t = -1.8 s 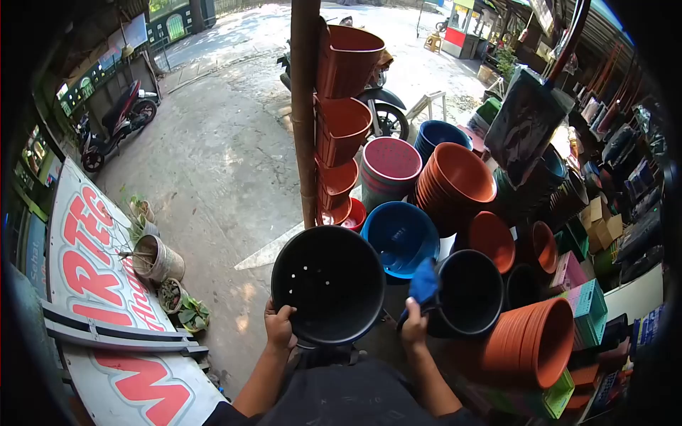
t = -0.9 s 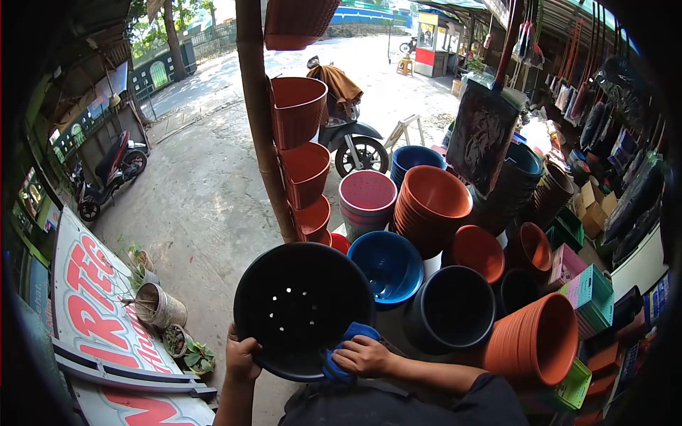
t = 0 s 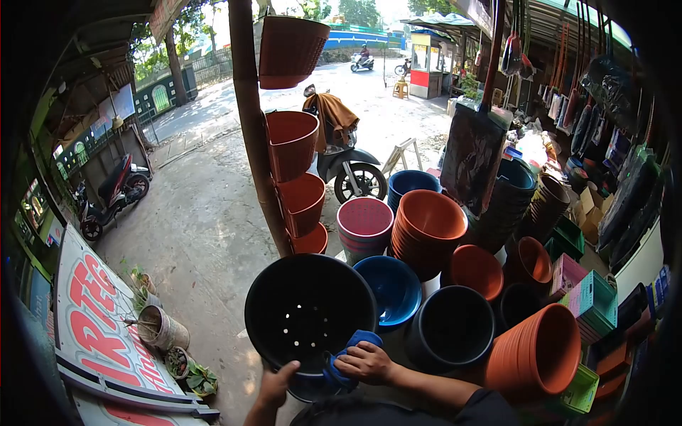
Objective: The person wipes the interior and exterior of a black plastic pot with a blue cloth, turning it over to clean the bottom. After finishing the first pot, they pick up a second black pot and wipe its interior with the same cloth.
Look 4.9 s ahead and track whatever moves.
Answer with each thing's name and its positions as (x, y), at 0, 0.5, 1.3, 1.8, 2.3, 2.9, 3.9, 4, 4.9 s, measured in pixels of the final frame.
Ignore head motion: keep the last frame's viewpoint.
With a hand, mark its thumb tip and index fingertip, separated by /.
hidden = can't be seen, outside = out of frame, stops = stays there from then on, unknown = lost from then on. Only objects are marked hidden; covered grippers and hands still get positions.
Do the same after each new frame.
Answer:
black plastic pot: (310, 317) (320, 342) (321, 349) (363, 361) (418, 386) (381, 342) (403, 372) (396, 365) (400, 374)
blue cloth: (352, 354) (369, 363) (384, 332) (359, 394) (418, 329) (396, 401) (412, 364) (412, 373) (437, 356)
left hand: (298, 366)/(279, 343) (285, 383)/(286, 373) (319, 400)/(333, 387) (320, 391)/(333, 376) (382, 411)/(376, 414) (316, 367)/(336, 352) (357, 373)/(374, 369) (340, 370)/(361, 363) (351, 367)/(366, 363)
right hand: (343, 370)/(335, 363) (370, 378)/(358, 374) (392, 350)/(378, 341) (356, 418)/(340, 400) (417, 336)/(409, 346) (380, 413)/(390, 392) (399, 402)/(392, 367) (397, 402)/(395, 378) (437, 390)/(422, 369)

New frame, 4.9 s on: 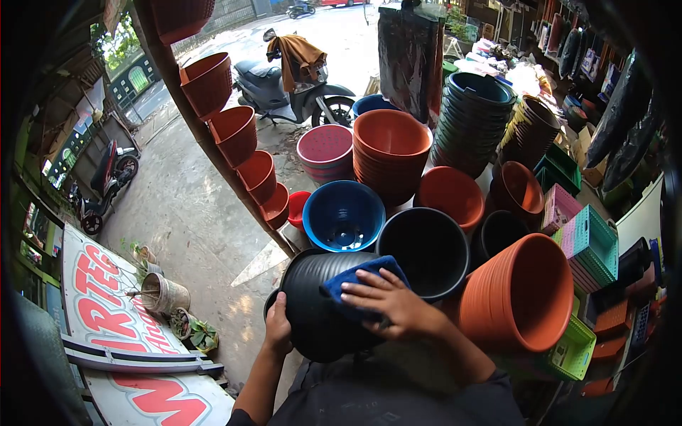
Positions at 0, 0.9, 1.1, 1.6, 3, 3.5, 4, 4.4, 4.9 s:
black plastic pot: (330, 304) (330, 290) (325, 279) (313, 267) (430, 248) (423, 255) stops
blue cloth: (364, 282) (385, 306) (402, 309) (374, 308) (445, 313) (440, 306) (443, 306) (441, 315) (371, 284)
left hand: (282, 294)/(305, 291) (282, 292)/(290, 283) (313, 306)/(298, 286) (313, 340)/(321, 330) (389, 231)/(394, 212) (387, 240)/(381, 221) (388, 239)/(379, 228) (387, 238)/(379, 230) (354, 267)/(352, 260)
right hand: (367, 326)/(346, 298) (404, 338)/(392, 317) (414, 315)/(415, 296) (353, 302)/(372, 275) (449, 292)/(477, 285) (439, 293)/(466, 286) (442, 294)/(467, 285) (440, 302)/(465, 285) (370, 301)/(389, 267)

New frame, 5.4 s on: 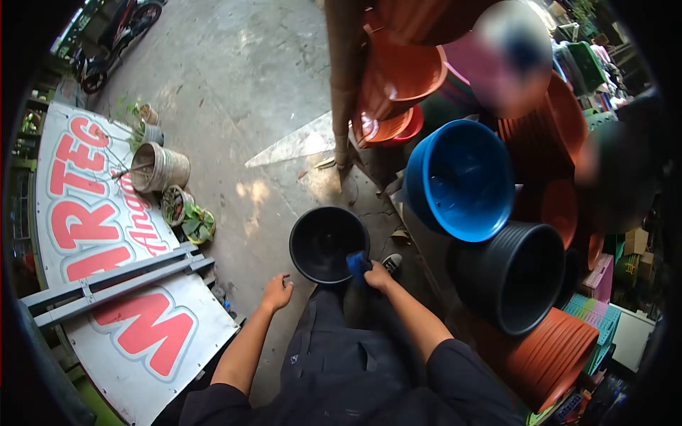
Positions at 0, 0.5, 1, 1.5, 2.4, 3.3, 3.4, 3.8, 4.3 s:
black plastic pot: (329, 245) (335, 245) (331, 249) (327, 248) (347, 233) (358, 245) (353, 248) (343, 240) (338, 239)
blue cloth: (358, 265) (363, 252) (363, 255) (383, 265) hidden hidden hidden hidden (418, 212)
left hand: (291, 284)/(287, 276) (303, 265)/(289, 254) (298, 262)/(288, 256) (284, 275)/(267, 236) (264, 322)/(246, 298) (263, 329)/(246, 304) (264, 327)/(245, 303) (262, 310)/(244, 287) (257, 302)/(250, 261)
right hand: (365, 273)/(361, 266) (364, 255)/(370, 245) (367, 252)/(369, 246) (385, 269)/(385, 265) (331, 252)/(338, 239) (291, 245)/(295, 238) (346, 204)/(326, 192) (258, 278)/(258, 264) (372, 227)/(359, 200)

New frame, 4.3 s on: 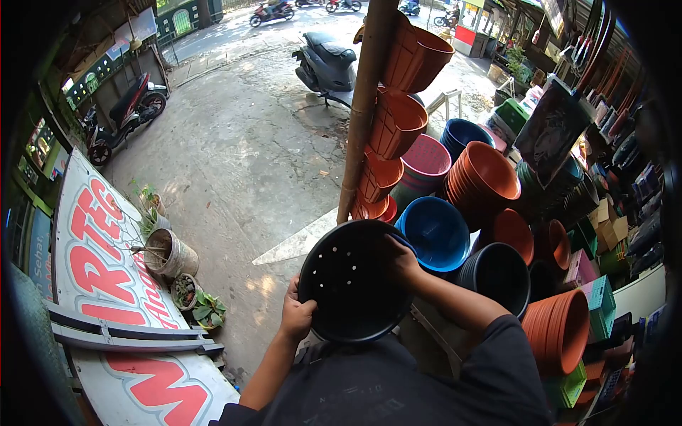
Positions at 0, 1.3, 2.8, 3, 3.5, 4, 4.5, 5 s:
black plastic pot: (356, 281) (342, 263) (303, 264) (301, 282) (295, 256) (315, 273) (323, 284) (314, 257)
blue cloth: (403, 245) (315, 316) (348, 297) (374, 277) (355, 243) (326, 246) (325, 247) (303, 279)
left hand: (317, 307)/(314, 277) (306, 294)/(298, 280) (287, 315)/(273, 296) (264, 317)/(254, 292) (327, 323)/(313, 281) (302, 302)/(301, 297) (279, 295)/(300, 308) (258, 265)/(286, 264)
right hand: (379, 260)/(369, 245) (320, 331)/(318, 304) (346, 314)/(333, 309) (370, 296)/(355, 296) (349, 271)/(346, 271) (346, 276)/(324, 233) (306, 281)/(302, 245) (307, 327)/(284, 299)

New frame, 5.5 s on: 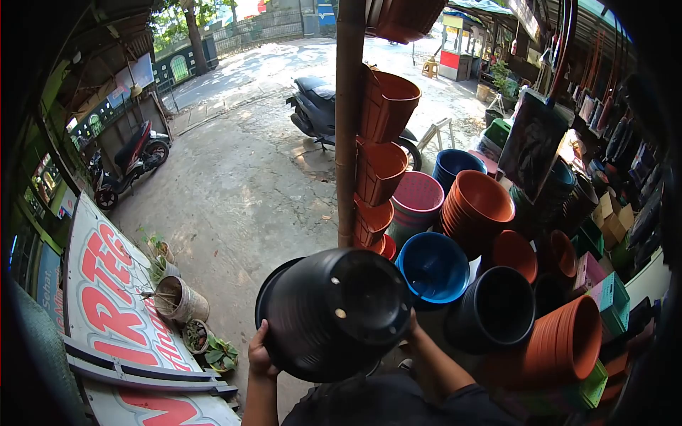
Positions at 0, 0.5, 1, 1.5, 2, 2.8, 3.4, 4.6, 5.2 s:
black plastic pot: (335, 314) (336, 325) (333, 329) (332, 331) (339, 335) (356, 325) (439, 326) (508, 305) (505, 304)
blue cloth: (316, 312) (330, 301) (400, 285) (347, 322) (389, 309) (403, 343) (499, 356) (524, 338) (520, 345)
left hand: (261, 319)/(283, 312) (303, 323)/(316, 319) (280, 329)/(302, 325) (288, 329)/(309, 325) (292, 333)/(311, 329) (371, 384)/(379, 368) (386, 334)/(381, 318) (483, 284)/(490, 266) (482, 286)/(483, 268)
right hand: (385, 311)/(382, 305) (339, 345)/(318, 309) (404, 298)/(387, 299) (352, 363)/(342, 334) (390, 317)/(387, 298) (395, 334)/(407, 314) (496, 349)/(504, 330) (523, 336)/(539, 326) (523, 335)/(537, 326)

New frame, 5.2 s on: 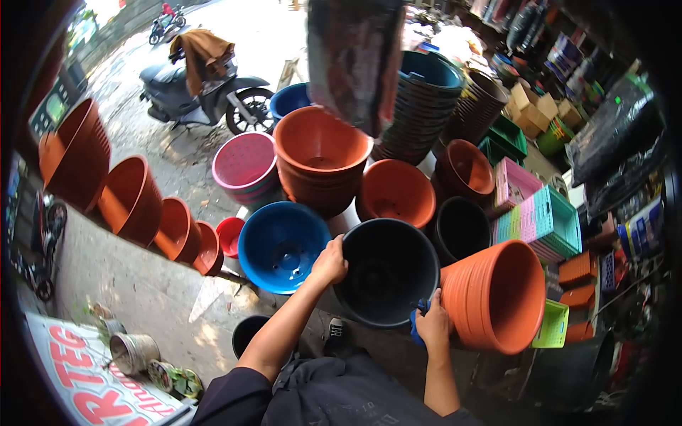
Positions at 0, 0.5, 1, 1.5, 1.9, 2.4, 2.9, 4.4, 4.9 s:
black plastic pot: (252, 334) (252, 334) (252, 334) (260, 344) (260, 346) (236, 359) (266, 357) (302, 358) (292, 368)
blue cloth: (419, 323) (281, 356) (280, 346) (290, 340) (291, 343) (265, 353) hidden hidden (305, 311)
left hand: (344, 260)/(340, 236) (266, 352)/(260, 342) (247, 375)/(242, 370) (248, 364)/(240, 362) (245, 363)/(240, 360) (226, 383)/(211, 366) (247, 408)/(228, 397) (283, 407)/(259, 394) (269, 412)/(254, 402)
right hand: (419, 311)/(440, 292) (274, 360)/(284, 339) (282, 348)/(283, 341) (292, 335)/(297, 327) (292, 338)/(300, 332) (274, 357)/(273, 353) (262, 385)/(255, 374) (267, 342)/(254, 348) (312, 336)/(288, 326)

